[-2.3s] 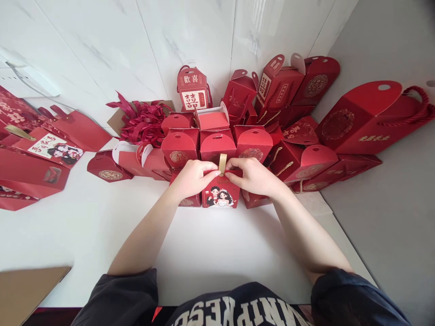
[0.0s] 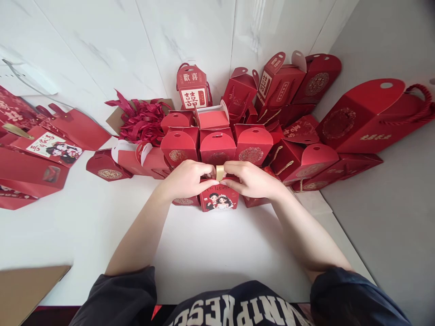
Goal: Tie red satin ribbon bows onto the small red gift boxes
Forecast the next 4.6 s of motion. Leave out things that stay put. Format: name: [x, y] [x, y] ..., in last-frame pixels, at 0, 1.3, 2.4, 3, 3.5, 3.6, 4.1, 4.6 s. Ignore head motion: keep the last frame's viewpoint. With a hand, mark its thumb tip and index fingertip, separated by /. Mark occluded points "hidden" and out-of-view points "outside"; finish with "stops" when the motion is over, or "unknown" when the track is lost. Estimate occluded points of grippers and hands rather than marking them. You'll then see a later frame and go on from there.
left hand: [216, 181]/[213, 183] [219, 181]/[220, 181] [219, 163]/[203, 173] [219, 172]/[209, 178] [226, 179]/[223, 177] [228, 181]/[223, 181] [216, 187]/[216, 180] [213, 189]/[210, 189]
right hand: [225, 181]/[228, 184] [226, 181]/[229, 182] [228, 170]/[223, 171] [228, 170]/[222, 175] [226, 171]/[228, 171] [224, 174]/[227, 171] [227, 180]/[230, 180] [231, 190]/[237, 194]

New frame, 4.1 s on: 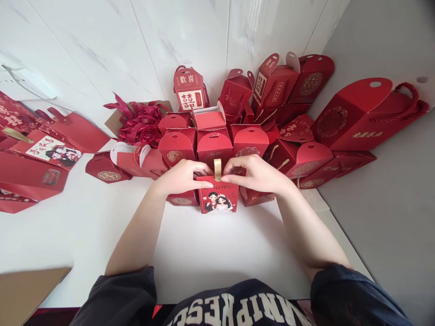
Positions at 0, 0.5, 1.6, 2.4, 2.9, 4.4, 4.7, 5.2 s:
red bride-and-groom gift box with gold strap: [218, 196] [218, 198] [224, 194] [217, 188] [218, 186] [227, 147] [223, 151] [105, 202]
left hand: [213, 187]/[214, 180] [211, 189]/[208, 189] [211, 182]/[217, 181] [221, 177]/[220, 176] [215, 160]/[210, 160] [203, 149]/[218, 147] [206, 152]/[197, 140] [90, 192]/[80, 191]
right hand: [224, 180]/[227, 179] [228, 189]/[235, 193] [234, 177]/[236, 181] [238, 167]/[219, 163] [236, 169]/[234, 174] [253, 135]/[237, 141] [247, 139]/[242, 155] [217, 191]/[219, 199]

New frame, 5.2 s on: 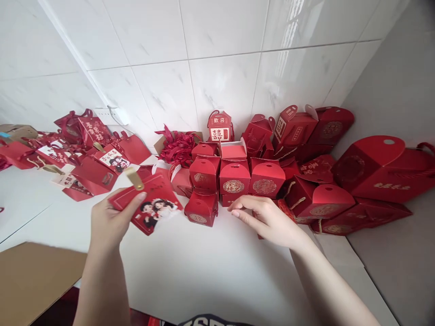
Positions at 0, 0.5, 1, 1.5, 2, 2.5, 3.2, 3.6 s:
red bride-and-groom gift box with gold strap: [150, 203] [115, 198] [116, 173] [120, 166] [125, 157] stops
orange-red patterned box with gold cord: [283, 213] [283, 213] [283, 213] [283, 213] [271, 215] [271, 214] [270, 211] [270, 211]
small red box with gold emblem and red cord: [202, 208] [202, 208] [202, 208] [202, 208] [202, 208] [206, 205] [214, 195] [214, 195]
left hand: [145, 193]/[137, 191] [133, 207]/[109, 215] [124, 179]/[114, 179] unknown
right hand: [236, 211]/[236, 219] [228, 221]/[232, 229] [225, 219]/[228, 226] [238, 234]/[238, 239] [280, 235]/[285, 220] [285, 229]/[290, 214] [299, 232]/[300, 223] [310, 238]/[305, 229]

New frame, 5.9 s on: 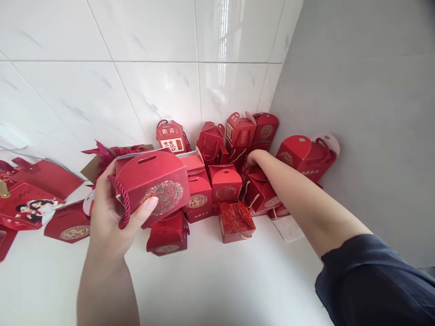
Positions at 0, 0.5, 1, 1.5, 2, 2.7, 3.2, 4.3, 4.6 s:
small red box with gold emblem and twisted red rope: [152, 187] [110, 184] [155, 187] [223, 184] [246, 152] [240, 171] [241, 174] hidden hidden
small red box with round gold emblem: [225, 183] [225, 183] [225, 183] [226, 184] [227, 185] [226, 190] [225, 189] [219, 167] [220, 167]
small red box with gold emblem and gold cord: [262, 193] [262, 193] [262, 193] [262, 193] [262, 193] [262, 193] [262, 193] [257, 170] [247, 163]
left hand: [160, 197]/[122, 158] [122, 190]/[70, 165] [161, 194]/[131, 163] [208, 217]/[189, 170] [237, 177]/[228, 163] [235, 189]/[228, 168] [234, 195]/[228, 168] [222, 171]/[226, 151] [223, 170]/[221, 157]
right hand: [246, 170]/[249, 167] [242, 149]/[244, 144] [238, 132]/[243, 131] [232, 201]/[195, 144] [251, 157]/[247, 138] [233, 170]/[233, 164] [236, 174]/[235, 170] [263, 183]/[251, 160] [242, 165]/[233, 155]

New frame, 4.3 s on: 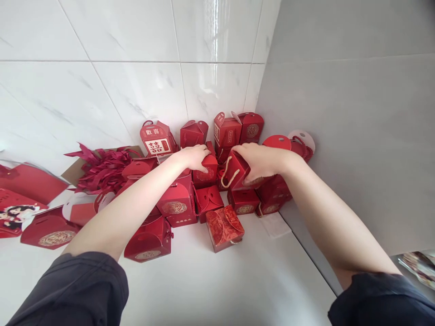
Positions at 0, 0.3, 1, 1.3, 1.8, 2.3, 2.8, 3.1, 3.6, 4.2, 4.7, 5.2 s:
orange-red patterned box with gold cord: [224, 227] [224, 227] [224, 227] [224, 227] [224, 227] [230, 243] [243, 185] [251, 187] stops
small red box with gold emblem and red cord: [150, 240] [150, 240] [150, 240] [150, 240] [150, 240] [150, 240] [150, 240] [146, 247] [162, 263] [211, 177] [209, 189] [213, 192]
small red box with gold emblem and gold cord: [239, 170] [233, 163] [238, 161] [229, 164] stops
left hand: [208, 172]/[212, 152] [209, 171]/[208, 158] [206, 171]/[208, 159] [204, 171]/[206, 160] [202, 173]/[203, 165] [160, 208]/[162, 192] [133, 240]/[128, 226] [149, 258]/[139, 224] [146, 268]/[159, 246] [192, 236]/[197, 229] [188, 235]/[192, 225] [68, 220]/[62, 212]
right hand: [245, 183]/[234, 161] [228, 165]/[219, 155] [239, 163]/[233, 142] [231, 168]/[225, 147] [227, 238]/[217, 206] [241, 266]/[221, 223] [254, 192]/[244, 174] [216, 208]/[210, 186] [164, 297]/[159, 237] [216, 192]/[205, 152] [212, 193]/[205, 170] [215, 248]/[200, 225]

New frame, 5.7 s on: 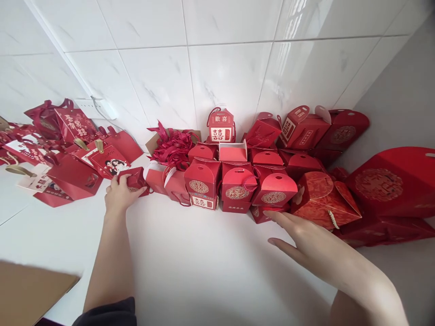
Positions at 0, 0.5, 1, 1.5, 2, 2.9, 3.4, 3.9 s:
small dark red box with white lining: [133, 181] [165, 218] [246, 251] [220, 233] [216, 244] [238, 251] [241, 242] [236, 241]
left hand: [147, 186]/[130, 177] [167, 234]/[168, 203] [238, 247]/[238, 225] [210, 213]/[207, 223] [212, 225]/[216, 208] [232, 276]/[234, 249] [235, 265]/[247, 256] [222, 235]/[224, 234]
right hand: [278, 237]/[263, 215] [282, 238]/[274, 216] [262, 257]/[249, 245] [225, 256]/[227, 266] [220, 285]/[224, 269] [252, 241]/[232, 240] [252, 226]/[237, 209] [248, 223]/[237, 217]

